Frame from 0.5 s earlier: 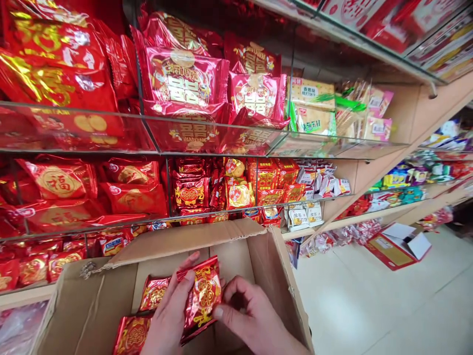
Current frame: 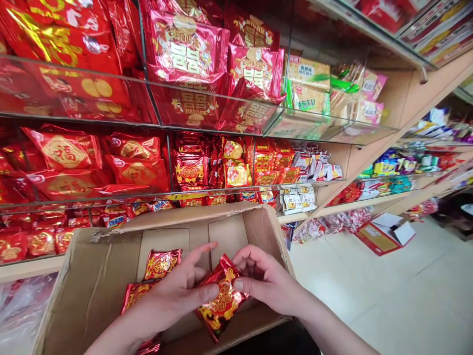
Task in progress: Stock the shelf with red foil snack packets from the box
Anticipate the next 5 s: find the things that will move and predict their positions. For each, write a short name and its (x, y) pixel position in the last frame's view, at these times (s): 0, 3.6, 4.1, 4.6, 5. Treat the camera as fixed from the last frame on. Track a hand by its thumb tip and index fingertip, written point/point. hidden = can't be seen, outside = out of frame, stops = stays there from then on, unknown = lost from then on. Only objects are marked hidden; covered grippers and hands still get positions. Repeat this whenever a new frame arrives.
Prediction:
red foil snack packet with gold print: (163, 264) (163, 264) (151, 262) (182, 255) (205, 241)
right hand: (235, 286)/(234, 268) (184, 281)/(186, 274) (158, 273)/(164, 248) (185, 265)/(190, 257) (220, 224)/(220, 243)

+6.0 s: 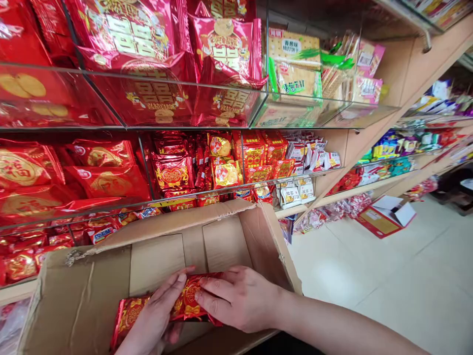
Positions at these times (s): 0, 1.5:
right hand: (210, 310)/(198, 298) (201, 132)/(198, 129)

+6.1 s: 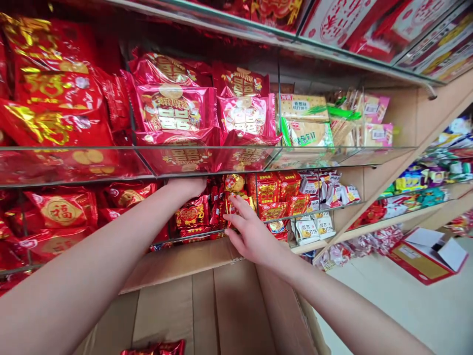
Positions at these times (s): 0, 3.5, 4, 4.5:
red foil snack packet with gold print: (137, 352) hidden hidden (192, 342)
right hand: (229, 231)/(223, 218) (189, 229)/(184, 195) (187, 227)/(179, 196) (202, 329)/(199, 321)

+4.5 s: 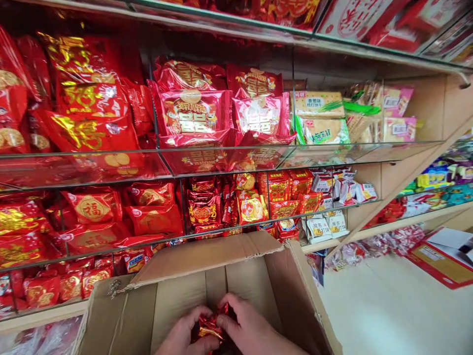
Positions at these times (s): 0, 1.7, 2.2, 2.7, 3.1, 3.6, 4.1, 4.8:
red foil snack packet with gold print: (211, 328) (209, 287) (228, 295) (236, 291) (266, 236) (210, 185) (198, 183) hidden
left hand: (215, 338)/(218, 324) (220, 298)/(226, 275) (228, 307)/(217, 289) unknown
right hand: (219, 317)/(216, 311) (246, 285)/(241, 257) (237, 303)/(235, 270) (245, 296)/(240, 286) (269, 242)/(269, 233) (221, 191)/(221, 183) (203, 184)/(208, 179) (218, 185)/(215, 184)

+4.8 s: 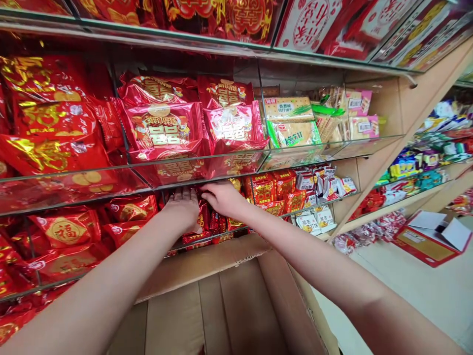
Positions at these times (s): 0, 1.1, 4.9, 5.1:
red foil snack packet with gold print: hidden outside (196, 339) (187, 331)
left hand: (197, 230)/(193, 191) (219, 198)/(194, 186) (188, 335)/(196, 319) (178, 324)/(186, 302)
right hand: (203, 194)/(200, 193) (242, 260)/(233, 258) (214, 218)/(217, 219) (210, 255)/(208, 250)

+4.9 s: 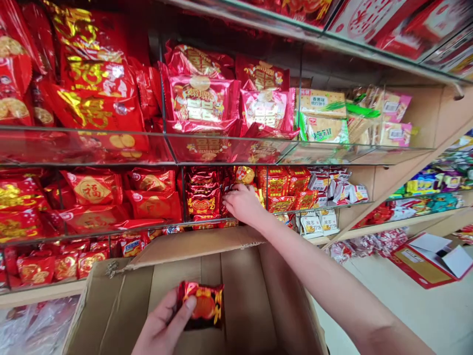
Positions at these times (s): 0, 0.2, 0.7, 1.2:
red foil snack packet with gold print: (202, 304) (197, 294) (211, 282) (217, 299)
left hand: (195, 299)/(201, 288) (190, 287)/(195, 271) (200, 280)/(195, 268) (215, 296)/(214, 265)
right hand: (225, 202)/(227, 204) (223, 233)/(220, 229) (226, 269)/(227, 277) (226, 293)/(221, 286)

